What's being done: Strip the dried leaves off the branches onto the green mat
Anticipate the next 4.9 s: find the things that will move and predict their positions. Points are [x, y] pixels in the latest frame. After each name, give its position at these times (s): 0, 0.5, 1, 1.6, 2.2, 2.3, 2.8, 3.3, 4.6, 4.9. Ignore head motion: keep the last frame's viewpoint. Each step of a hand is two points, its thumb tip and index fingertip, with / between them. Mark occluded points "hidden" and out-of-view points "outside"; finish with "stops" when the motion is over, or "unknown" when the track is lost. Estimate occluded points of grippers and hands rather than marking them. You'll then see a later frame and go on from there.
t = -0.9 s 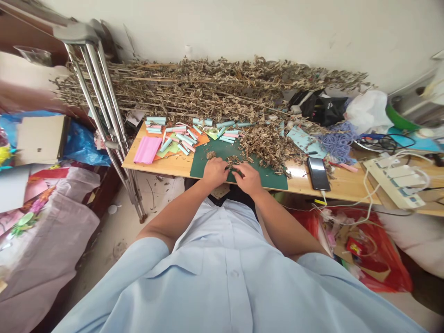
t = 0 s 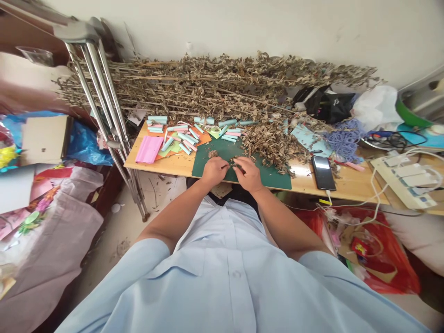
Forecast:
left hand: [228, 166]/[229, 168] [227, 167]/[228, 170] [228, 165]/[229, 168] [227, 167]/[230, 170] [227, 167]/[230, 170] [227, 167]/[229, 170] [225, 174]/[225, 178] [222, 177]/[223, 178] [229, 165]/[230, 168] [228, 165]/[230, 168]

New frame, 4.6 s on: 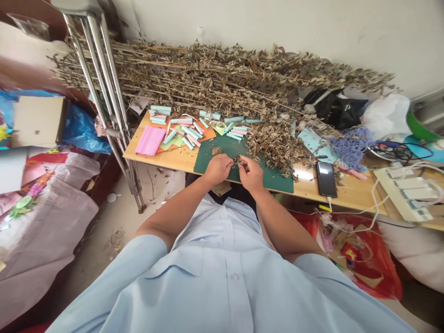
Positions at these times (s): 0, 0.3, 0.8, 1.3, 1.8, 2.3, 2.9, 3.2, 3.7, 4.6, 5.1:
left hand: [232, 164]/[233, 166] [232, 164]/[233, 167] [230, 163]/[231, 166] [230, 160]/[231, 164] [227, 188]/[226, 189] [227, 183]/[227, 184] [233, 161]/[235, 162] [234, 159]/[239, 157] [235, 160]/[239, 158] [235, 158]/[237, 159] [232, 157]/[234, 160]
right hand: [240, 166]/[240, 157] [237, 166]/[235, 160] [238, 166]/[235, 166] [237, 165]/[234, 162] [243, 168]/[236, 169] [241, 174]/[235, 173] [246, 162]/[243, 155] [245, 159]/[241, 158] [246, 158]/[243, 151] [242, 160]/[238, 151] [241, 161]/[243, 148]

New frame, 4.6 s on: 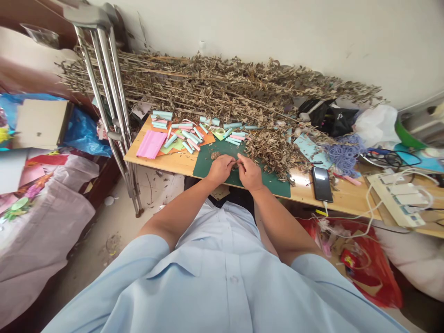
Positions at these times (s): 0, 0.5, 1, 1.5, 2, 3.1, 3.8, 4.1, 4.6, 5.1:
small bunch of dried leaves: [236, 163] [237, 163] [237, 163] [237, 164] [240, 163] [245, 165] [247, 166] [247, 165] [239, 167] [239, 167]
left hand: [234, 162]/[236, 163] [231, 161]/[233, 164] [231, 160]/[234, 163] [233, 161]/[235, 163] [231, 164]/[233, 166] [239, 174]/[243, 164] [237, 169]/[240, 168] [239, 170]/[242, 164] [237, 166]/[240, 165] [235, 164]/[237, 163]
right hand: [240, 164]/[237, 155] [239, 165]/[241, 153] [245, 162]/[242, 158] [239, 163]/[242, 151] [246, 160]/[246, 159] [251, 170]/[249, 159] [258, 169]/[255, 161] [260, 164]/[258, 159] [243, 168]/[241, 163] [248, 166]/[247, 159]

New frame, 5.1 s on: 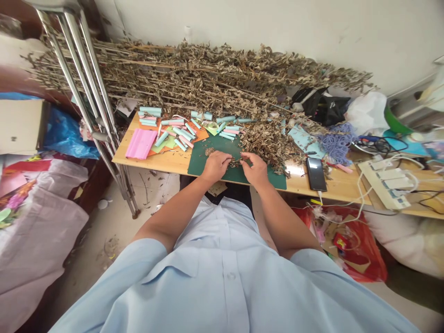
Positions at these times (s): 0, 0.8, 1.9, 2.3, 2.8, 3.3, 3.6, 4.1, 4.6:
right hand: [243, 161]/[242, 154] [244, 161]/[242, 158] [240, 164]/[239, 161] [237, 164]/[234, 163] [242, 159]/[238, 152] [242, 160]/[238, 156] [241, 164]/[237, 159] [236, 166]/[230, 163] [237, 165]/[233, 166]

